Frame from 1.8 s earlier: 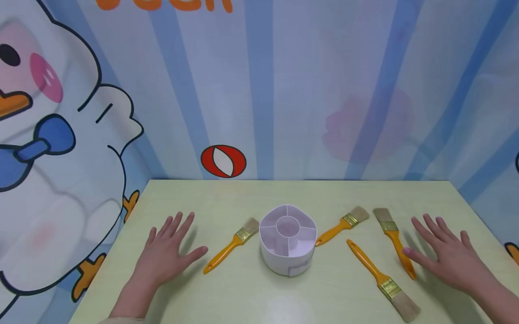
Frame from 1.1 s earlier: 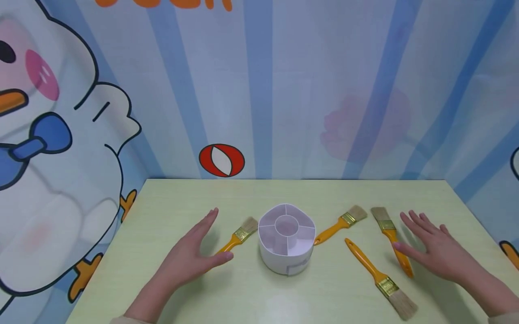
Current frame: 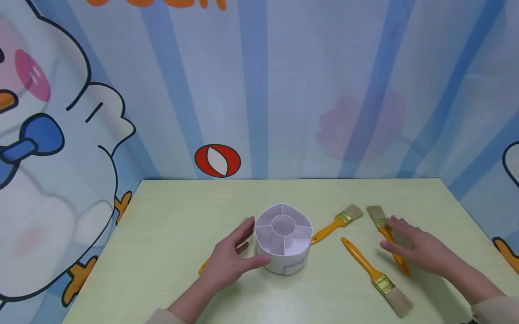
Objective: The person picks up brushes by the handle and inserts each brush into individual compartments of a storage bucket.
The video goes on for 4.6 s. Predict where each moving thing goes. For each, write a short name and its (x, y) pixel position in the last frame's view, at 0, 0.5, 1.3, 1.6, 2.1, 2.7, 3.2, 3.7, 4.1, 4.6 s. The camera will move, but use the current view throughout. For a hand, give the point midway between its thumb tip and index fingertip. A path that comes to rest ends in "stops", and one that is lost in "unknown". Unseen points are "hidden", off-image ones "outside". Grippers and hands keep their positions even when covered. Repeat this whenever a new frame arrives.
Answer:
orange-handled paintbrush: (388, 234) (385, 234) (384, 226) (386, 225) (387, 225) (387, 223) (386, 220) (385, 206) (363, 193) (335, 181)
right hand: (373, 227) (368, 231) (371, 221) (379, 219) (377, 222) (375, 220) (377, 217) (375, 205) (355, 191) (327, 180)

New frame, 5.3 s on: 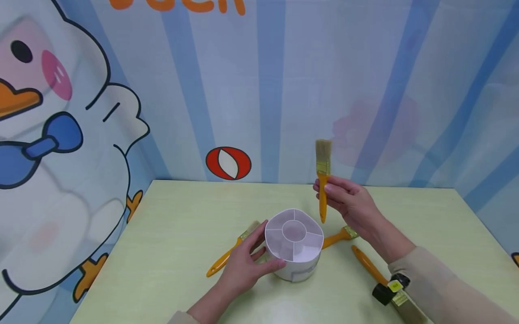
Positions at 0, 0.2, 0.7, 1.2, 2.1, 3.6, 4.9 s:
orange-handled paintbrush: (323, 180) (316, 181) (306, 197) (299, 207) (295, 211) (300, 220) (300, 220)
right hand: (316, 179) (309, 182) (301, 195) (298, 204) (295, 211) (338, 225) (334, 225)

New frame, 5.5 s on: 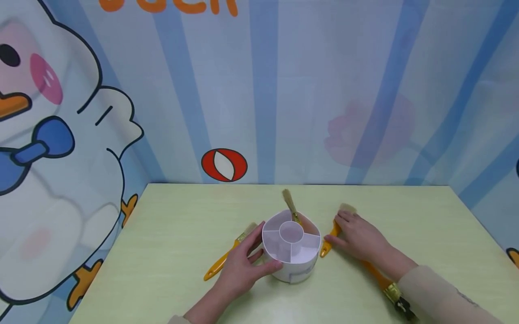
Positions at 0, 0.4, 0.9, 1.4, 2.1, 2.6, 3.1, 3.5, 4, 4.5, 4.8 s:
orange-handled paintbrush: (336, 229) (336, 229) (338, 227) (337, 224) (338, 222) (337, 221) (337, 220) (334, 219) stops

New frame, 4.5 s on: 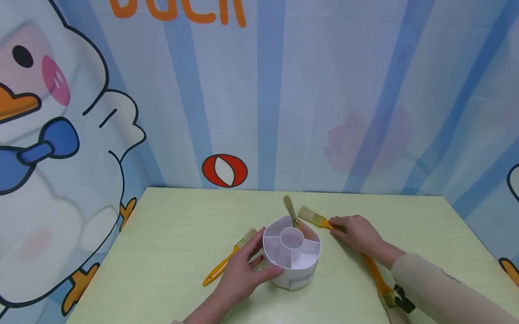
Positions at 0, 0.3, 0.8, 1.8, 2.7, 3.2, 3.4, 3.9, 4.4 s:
orange-handled paintbrush: (328, 225) (328, 225) (329, 224) (321, 192) (301, 198) (291, 213) (290, 216) (286, 220) (283, 223)
right hand: (323, 222) (322, 221) (323, 219) (316, 191) (298, 201) (290, 211) (288, 214) (285, 218) (283, 220)

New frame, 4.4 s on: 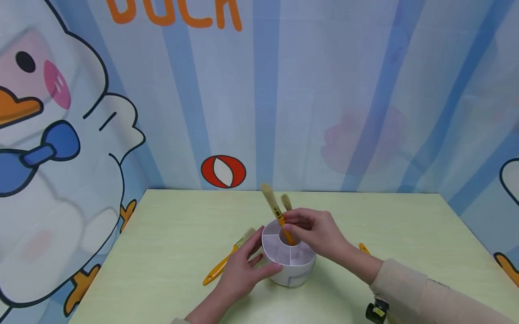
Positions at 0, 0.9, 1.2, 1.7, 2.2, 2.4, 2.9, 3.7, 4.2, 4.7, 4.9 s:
orange-handled paintbrush: (281, 221) (284, 237) stops
orange-handled paintbrush: (382, 284) (382, 284) (382, 284) (382, 284) (382, 284) (382, 284) (382, 283) (371, 276) (360, 265) stops
right hand: (281, 219) (283, 221) (296, 220) (323, 223) (348, 240) (356, 248) (365, 261) (356, 258) (350, 249) stops

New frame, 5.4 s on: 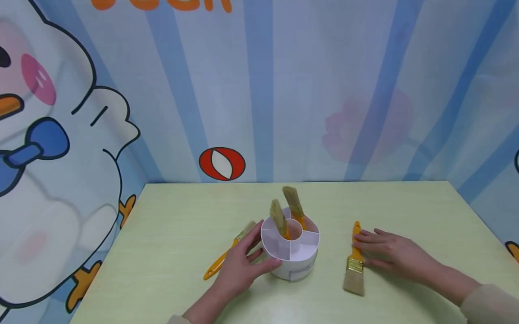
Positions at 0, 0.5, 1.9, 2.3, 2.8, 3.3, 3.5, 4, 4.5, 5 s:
orange-handled paintbrush: (356, 256) (349, 251) (347, 250) (351, 250) (353, 249) (351, 249) (352, 245) (349, 219) (332, 205) (328, 200)
right hand: (350, 247) (344, 244) (341, 243) (345, 242) (344, 242) (344, 243) (345, 240) (341, 214) (324, 201) (321, 196)

